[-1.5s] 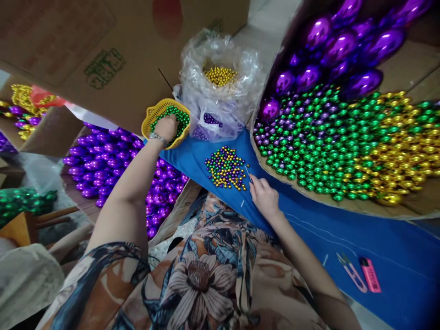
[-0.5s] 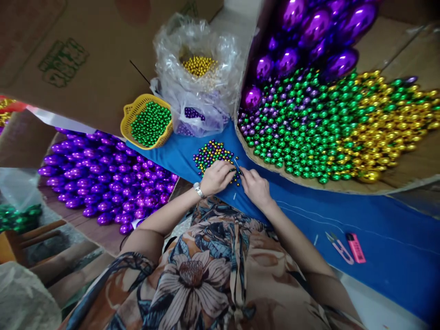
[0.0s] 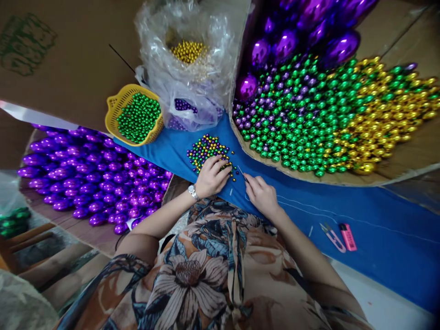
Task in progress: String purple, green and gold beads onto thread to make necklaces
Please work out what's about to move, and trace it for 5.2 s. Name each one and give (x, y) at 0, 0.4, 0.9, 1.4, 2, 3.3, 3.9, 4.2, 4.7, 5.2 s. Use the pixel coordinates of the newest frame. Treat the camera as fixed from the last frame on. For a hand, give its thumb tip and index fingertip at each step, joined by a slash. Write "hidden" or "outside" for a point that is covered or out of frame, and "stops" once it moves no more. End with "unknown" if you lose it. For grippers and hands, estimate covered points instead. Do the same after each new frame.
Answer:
thin beading needle: (241, 171) (240, 178) (237, 185) (235, 181) (235, 177) (240, 182) (238, 180) (238, 179) (237, 180) (234, 182)
left hand: (227, 176)/(231, 169) (224, 180)/(228, 175) (229, 186)/(235, 179) (228, 183)/(231, 178) (229, 178)/(232, 171) (233, 180)/(237, 173) (233, 180)/(236, 173) (233, 180)/(236, 174) (227, 182)/(229, 176) (228, 185)/(232, 179)
right hand: (247, 183)/(244, 174) (246, 192)/(241, 182) (244, 198)/(239, 189) (242, 195)/(236, 183) (241, 190)/(236, 179) (246, 195)/(242, 184) (245, 193)/(241, 183) (245, 193)/(241, 182) (243, 193)/(239, 182) (239, 194)/(235, 184)

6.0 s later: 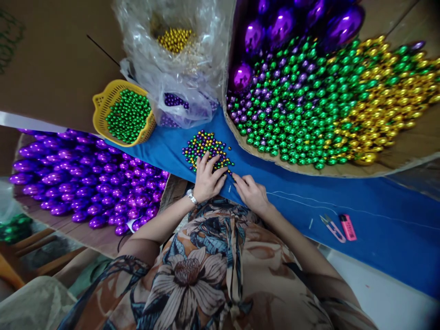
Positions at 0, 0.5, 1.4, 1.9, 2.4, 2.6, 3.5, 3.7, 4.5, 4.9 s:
left hand: (225, 177)/(227, 169) (221, 178)/(223, 171) (223, 178)/(225, 170) (223, 178)/(226, 172) (220, 180)/(225, 174) (221, 180)/(224, 174) (220, 178)/(221, 170) (221, 177)/(222, 169) (223, 180)/(224, 172) (215, 173)/(216, 166)
right hand: (235, 185)/(231, 174) (237, 188)/(235, 178) (236, 188)/(233, 179) (232, 185)/(230, 173) (237, 193)/(234, 184) (236, 193)/(233, 184) (232, 189)/(231, 178) (231, 188)/(231, 178) (228, 185)/(229, 174) (231, 184)/(232, 173)

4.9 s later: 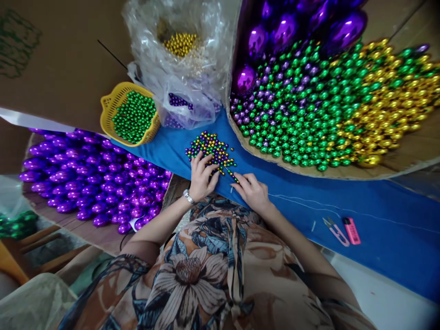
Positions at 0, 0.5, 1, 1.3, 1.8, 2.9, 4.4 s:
thin beading needle: (231, 174) (228, 177) (224, 181) stops
left hand: (218, 173)/(218, 167) (212, 174)/(213, 170) stops
right hand: (233, 185)/(234, 174) (232, 190)/(232, 180) (227, 191)/(226, 181) (227, 191)/(226, 181) (226, 192)/(225, 182) (223, 190)/(223, 182) (223, 190)/(224, 177)

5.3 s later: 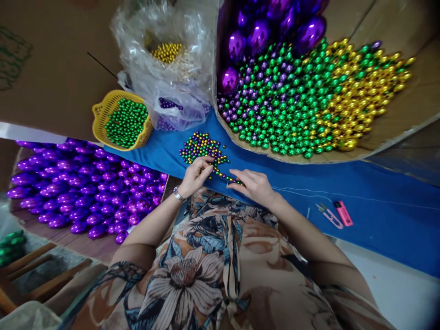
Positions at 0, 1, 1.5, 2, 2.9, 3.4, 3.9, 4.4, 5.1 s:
white thread with small strung beads: (296, 190) (290, 184) (290, 184) (290, 184) (290, 185) (286, 184) stops
left hand: (212, 167)/(209, 172) (212, 168)/(212, 169) (215, 177)/(217, 172) (214, 177)/(217, 171) (214, 177)/(217, 172) (203, 178)/(205, 173) (206, 177)/(208, 172) (209, 176)/(210, 169) (212, 174)/(213, 170)
right hand: (230, 187)/(230, 172) (230, 182)/(226, 175) (235, 184)/(231, 178) (233, 184)/(230, 178) (234, 185)/(229, 179) (227, 185)/(224, 180) (225, 184)/(221, 179) (229, 182)/(226, 176) (230, 177)/(227, 171)

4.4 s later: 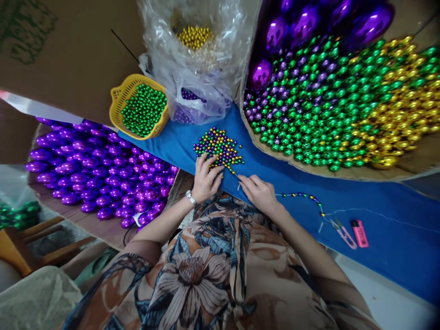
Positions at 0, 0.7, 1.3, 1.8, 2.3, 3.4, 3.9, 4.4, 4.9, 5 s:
left hand: (221, 176)/(223, 168) (225, 174)/(226, 170) (226, 173)/(224, 164) (218, 167)/(224, 160) (215, 169)/(220, 173) (123, 141)/(107, 140) (133, 140)/(129, 141) (123, 135)/(124, 137) (121, 137)/(123, 142) (115, 133)/(118, 137)

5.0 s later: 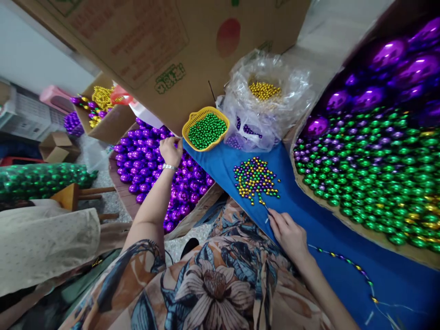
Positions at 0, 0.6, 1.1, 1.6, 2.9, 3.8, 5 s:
left hand: (182, 141)/(181, 143) (181, 134)/(182, 136) (182, 140)/(184, 135) (183, 147)/(184, 139) (261, 199)/(264, 192) (261, 198)/(260, 194) (256, 192)/(260, 188)

